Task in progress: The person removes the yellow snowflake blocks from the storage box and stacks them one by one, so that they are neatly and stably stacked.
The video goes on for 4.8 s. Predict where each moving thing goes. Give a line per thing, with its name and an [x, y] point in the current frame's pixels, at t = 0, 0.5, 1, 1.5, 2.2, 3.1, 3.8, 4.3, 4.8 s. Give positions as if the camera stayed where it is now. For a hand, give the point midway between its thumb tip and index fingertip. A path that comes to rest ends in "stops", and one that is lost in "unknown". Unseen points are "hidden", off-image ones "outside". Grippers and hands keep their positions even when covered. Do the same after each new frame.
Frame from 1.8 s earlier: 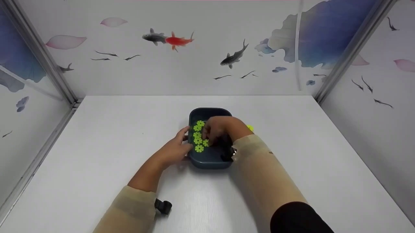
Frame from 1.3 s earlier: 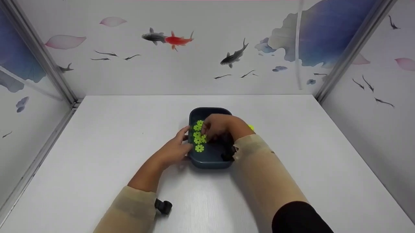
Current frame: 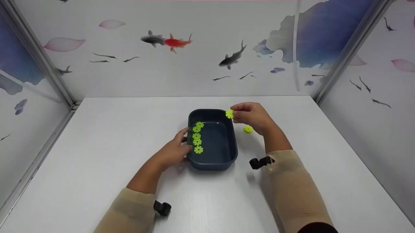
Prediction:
yellow snowflake block: [230, 114] [244, 121] [248, 128] stops
right hand: [235, 112] [249, 120] [254, 126] [255, 126] [240, 113] [203, 112] [206, 122] [205, 127] [205, 128]

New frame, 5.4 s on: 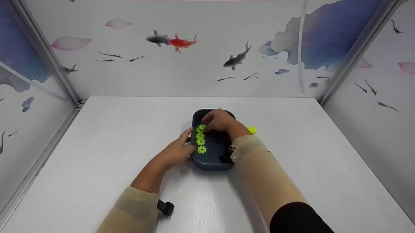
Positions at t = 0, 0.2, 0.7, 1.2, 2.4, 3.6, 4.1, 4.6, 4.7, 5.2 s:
yellow snowflake block: [202, 127] [201, 124] [205, 111] [228, 110] [252, 128] stops
right hand: [206, 127] [206, 123] [210, 112] [233, 111] [256, 127] [240, 115] [211, 111] [203, 118] [203, 120] [204, 127]

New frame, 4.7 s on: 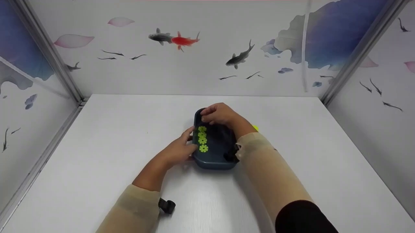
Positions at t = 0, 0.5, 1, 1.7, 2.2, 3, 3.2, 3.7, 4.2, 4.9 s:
yellow snowflake block: [202, 129] [202, 129] [202, 130] [202, 131] [203, 132] [203, 132] [204, 131] [204, 126] [211, 107] [250, 118]
right hand: [205, 119] [206, 126] [206, 129] [205, 130] [206, 131] [206, 131] [206, 131] [206, 121] [215, 102] [255, 113]

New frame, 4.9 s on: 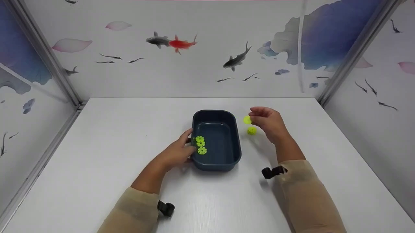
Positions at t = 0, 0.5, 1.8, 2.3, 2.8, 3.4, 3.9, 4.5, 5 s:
yellow snowflake block: [248, 120] [252, 127] stops
yellow snowflake block: [200, 139] [200, 139] [200, 139] [200, 139] [200, 139] [200, 139] [199, 139] [200, 138] [199, 129]
right hand: [253, 114] [260, 121] [253, 115] [216, 112] [202, 117] [203, 134] [204, 139] [203, 139] [203, 129]

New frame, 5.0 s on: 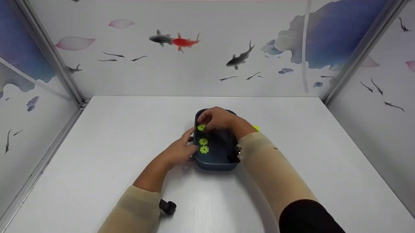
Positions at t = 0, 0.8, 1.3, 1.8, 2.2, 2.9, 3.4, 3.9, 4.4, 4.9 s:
yellow snowflake block: [202, 127] [227, 114] [251, 119] [256, 127] stops
right hand: [205, 128] [230, 116] [252, 120] [259, 126] [258, 129] [258, 122] [229, 117] [208, 115] [204, 129] [206, 137]

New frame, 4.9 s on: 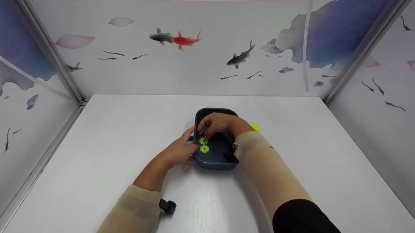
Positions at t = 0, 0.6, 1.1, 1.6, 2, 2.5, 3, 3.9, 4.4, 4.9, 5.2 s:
yellow snowflake block: [204, 141] [203, 139] [204, 137] [204, 134] [204, 130] [214, 109] [245, 116] [256, 127] stops
right hand: [206, 136] [207, 137] [207, 138] [208, 135] [207, 128] [219, 107] [250, 114] [261, 125] [260, 125] [260, 126] [261, 120]

